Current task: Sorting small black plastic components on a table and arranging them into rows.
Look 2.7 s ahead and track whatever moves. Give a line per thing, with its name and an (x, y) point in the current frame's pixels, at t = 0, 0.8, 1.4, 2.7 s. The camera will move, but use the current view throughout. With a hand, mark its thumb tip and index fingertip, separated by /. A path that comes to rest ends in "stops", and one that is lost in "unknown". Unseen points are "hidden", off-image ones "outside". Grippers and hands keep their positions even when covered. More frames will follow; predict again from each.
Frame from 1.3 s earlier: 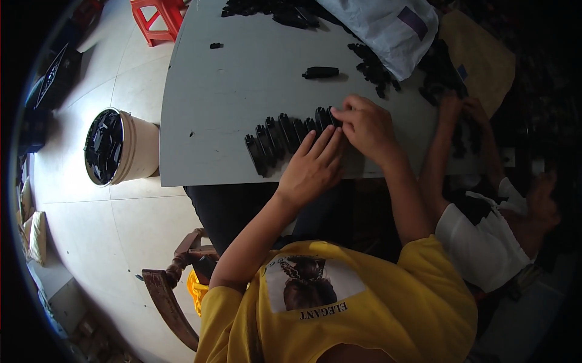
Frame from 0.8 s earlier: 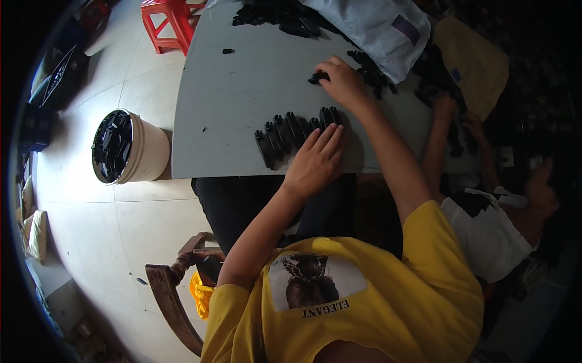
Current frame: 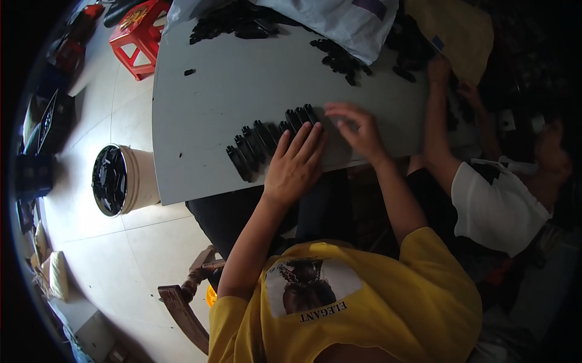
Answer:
small black plastic cap: (190, 72) (190, 72) (259, 79) hidden
left hand: (316, 163)/(323, 133) (318, 167)/(323, 139) (324, 166)/(327, 143) (285, 160)/(281, 126)
right hand: (342, 118)/(332, 112) (261, 67)/(254, 61) (264, 83)/(266, 77) (319, 124)/(314, 103)

